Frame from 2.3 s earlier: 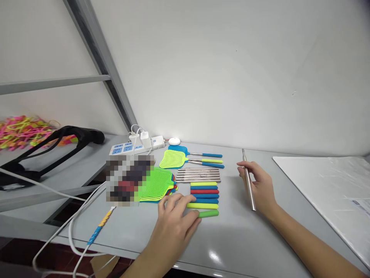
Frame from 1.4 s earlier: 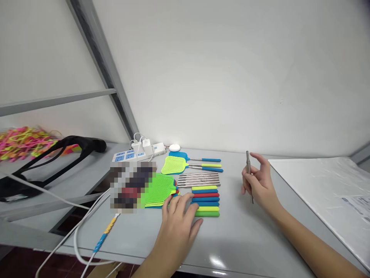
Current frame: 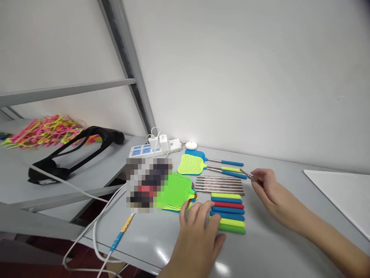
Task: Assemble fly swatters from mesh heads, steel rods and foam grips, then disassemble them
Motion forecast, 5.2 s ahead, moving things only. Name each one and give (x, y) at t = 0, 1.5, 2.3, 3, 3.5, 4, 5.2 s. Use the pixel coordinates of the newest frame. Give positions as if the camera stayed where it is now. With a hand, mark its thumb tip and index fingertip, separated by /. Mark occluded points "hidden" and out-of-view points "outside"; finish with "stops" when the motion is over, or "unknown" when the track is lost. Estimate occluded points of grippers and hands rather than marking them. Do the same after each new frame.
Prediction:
steel rod: (252, 178) (217, 176) hidden hidden hidden hidden hidden
neon yellow mesh head: (191, 164) (191, 164) (220, 135) (268, 152) (297, 189) (261, 186) (301, 207)
steel rod: (214, 168) (210, 168) (244, 151) (276, 181) (353, 184) (274, 166) (367, 250)
neon yellow foam grip: (232, 170) hidden hidden (291, 218) outside (314, 130) hidden
green foam grip: (232, 229) (232, 229) (232, 229) (232, 229) (232, 229) (232, 229) (231, 242)
left hand: (222, 232)/(221, 222) (225, 234)/(218, 224) (257, 202)/(238, 179) unknown
right hand: (252, 183)/(250, 174) (215, 168)/(212, 170) (248, 155)/(249, 159) (272, 178)/(265, 181) (360, 185)/(332, 185) (255, 167)/(292, 173) outside/(356, 237)

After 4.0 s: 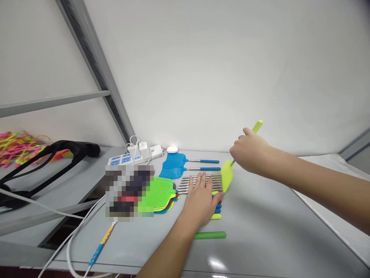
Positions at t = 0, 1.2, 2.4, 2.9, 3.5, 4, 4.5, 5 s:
neon yellow mesh head: (227, 175) (250, 184) (180, 275) outside (160, 259) (144, 228) (153, 204) (154, 198)
steel rod: (235, 158) (291, 206) outside outside (201, 255) (186, 219) (174, 211) (172, 198)
neon yellow foam grip: (256, 128) hidden hidden hidden (274, 261) (236, 203) (201, 176) (200, 178)
left hand: (223, 192)/(212, 178) (203, 231)/(201, 221) outside/(179, 246) outside (135, 256)/outside (126, 225)/(121, 248) (126, 209)/(129, 211) (133, 213)/(136, 217)
right hand: (223, 162)/(246, 161) (299, 222)/(285, 199) outside outside (211, 275)/(200, 245) (193, 223)/(188, 219) (177, 202)/(163, 196) (169, 196)/(165, 193)

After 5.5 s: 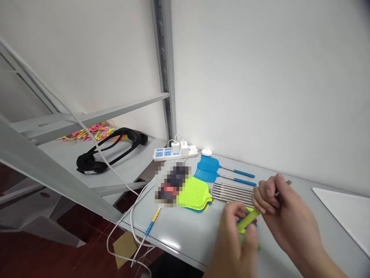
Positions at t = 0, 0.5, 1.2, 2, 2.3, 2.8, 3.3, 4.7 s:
steel rod: (276, 195) outside hidden hidden hidden outside (345, 223) (266, 188)
neon yellow foam grip: (249, 219) outside outside outside outside outside outside (262, 245)
left hand: (244, 221)/(242, 209) outside outside outside outside outside outside (256, 250)/(254, 237)
right hand: (279, 179)/(273, 201) outside outside outside outside (288, 272)/(286, 277) (335, 227)/(322, 219) (270, 180)/(268, 187)

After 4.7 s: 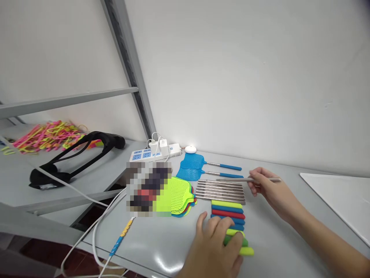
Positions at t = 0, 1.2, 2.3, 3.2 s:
steel rod: (249, 180) (217, 179) (219, 179) hidden
left hand: (243, 253)/(241, 238) (232, 233)/(235, 233) (236, 236)/(237, 230) (241, 197)/(224, 180)
right hand: (253, 171)/(251, 179) (227, 176)/(224, 177) (227, 173)/(222, 174) (223, 170)/(219, 164)

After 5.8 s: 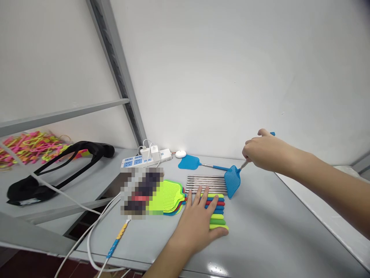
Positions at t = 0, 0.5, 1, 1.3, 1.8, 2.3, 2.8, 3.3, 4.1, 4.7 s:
blue mesh head: (232, 181) (240, 177) (221, 221) (202, 262) outside (194, 277) (176, 249) (164, 191) (164, 196) (167, 191)
steel rod: (245, 164) (255, 161) (265, 211) (243, 260) (234, 264) (223, 269) (208, 276) (183, 195) (181, 199) (187, 221)
blue foam grip: (271, 135) (292, 132) (307, 210) (320, 276) outside outside (239, 228) (205, 179) (206, 182) (230, 199)
right hand: (240, 156)/(256, 162) (253, 139)/(269, 156) (279, 221)/(266, 213) (248, 273)/(237, 268) outside (238, 271)/(231, 277) (207, 259)/(193, 244) (185, 190)/(174, 190) (176, 201)/(172, 197) (194, 218)/(192, 222)

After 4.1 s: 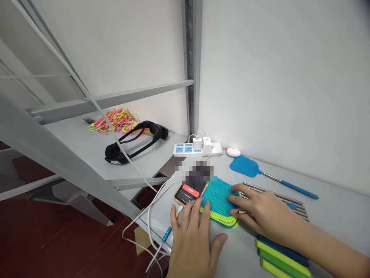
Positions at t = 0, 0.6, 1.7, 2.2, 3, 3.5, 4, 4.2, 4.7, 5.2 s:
steel rod: (243, 212) (259, 250) outside (340, 227) (284, 189) (278, 186) (281, 189) (271, 187) stops
blue foam grip: (291, 206) outside hidden outside outside outside outside outside outside outside
left hand: (219, 232)/(211, 205) (264, 270)/(257, 277) outside outside (272, 181)/(265, 189) (273, 185)/(266, 184) (268, 181)/(271, 187) (286, 199)/(293, 207) outside/(315, 255) outside/(321, 254)
right hand: (235, 210)/(228, 202) (268, 251)/(267, 258) outside outside outside outside outside/(282, 277) outside/(287, 277) outside/(317, 266) (283, 180)/(282, 178)

